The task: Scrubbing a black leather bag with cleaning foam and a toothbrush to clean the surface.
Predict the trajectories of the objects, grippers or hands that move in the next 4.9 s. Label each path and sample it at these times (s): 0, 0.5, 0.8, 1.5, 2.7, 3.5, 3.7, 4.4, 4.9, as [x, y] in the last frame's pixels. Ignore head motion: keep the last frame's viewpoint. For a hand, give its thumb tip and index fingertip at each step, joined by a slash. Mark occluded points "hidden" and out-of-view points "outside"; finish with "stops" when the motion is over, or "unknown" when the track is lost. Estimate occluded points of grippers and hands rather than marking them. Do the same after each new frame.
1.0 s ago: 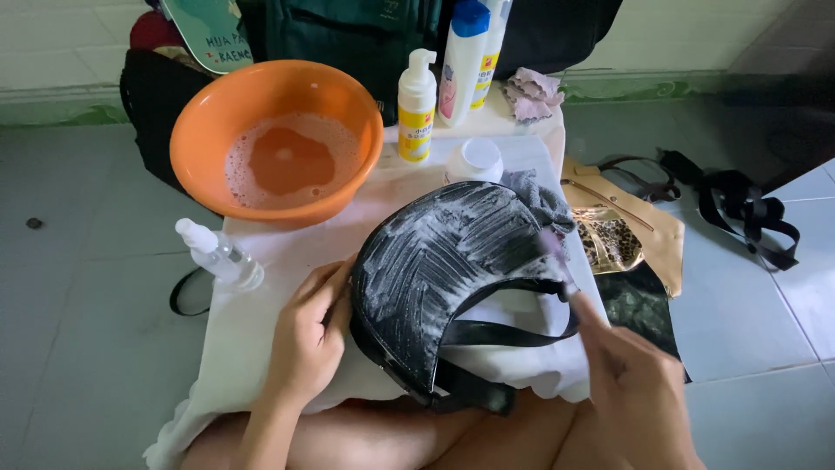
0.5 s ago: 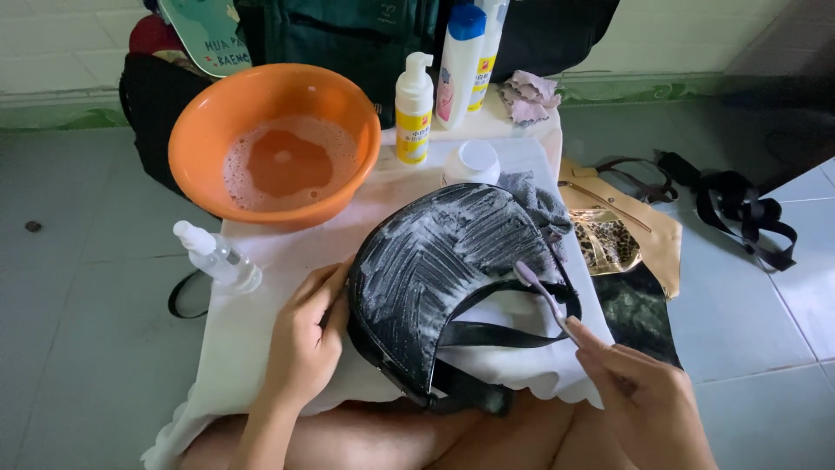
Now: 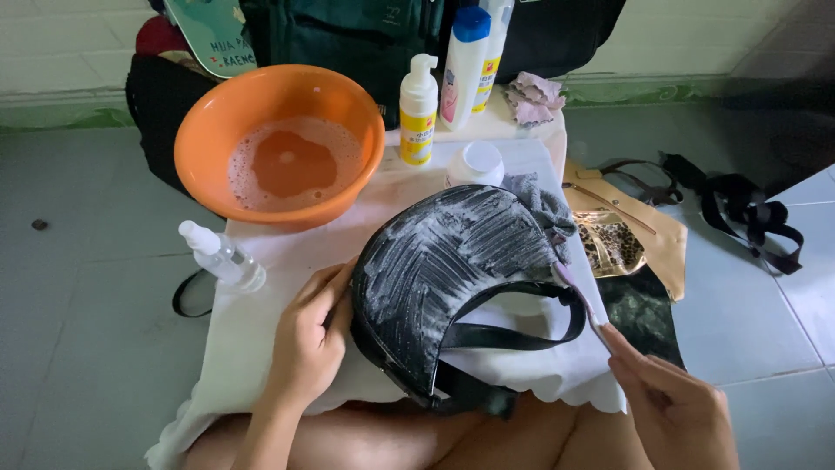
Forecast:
purple and white toothbrush: [584, 305] [558, 285] [516, 298] [495, 294] [451, 300] [482, 249] [456, 266] [443, 258] [453, 281]
right hand: [616, 370]/[609, 335] [583, 361]/[564, 324] [545, 362]/[530, 329] [532, 362]/[509, 319] [507, 345]/[481, 314] [497, 321]/[484, 309] [486, 326]/[469, 306] [479, 317]/[463, 304] [497, 347]/[475, 333]

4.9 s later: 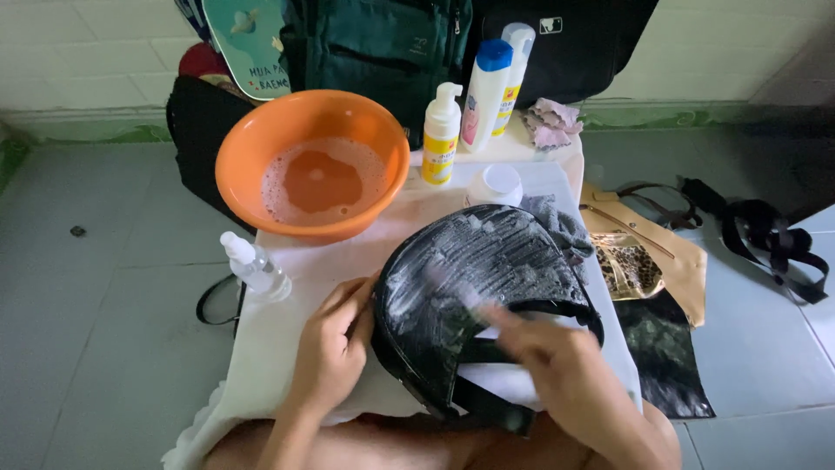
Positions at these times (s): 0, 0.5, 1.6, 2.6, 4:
purple and white toothbrush: [471, 299] [505, 313] [478, 349] [470, 313] [445, 302]
right hand: [514, 366]/[493, 351] [547, 393]/[531, 377] [541, 393]/[528, 391] [508, 364]/[487, 331] [495, 339]/[482, 335]

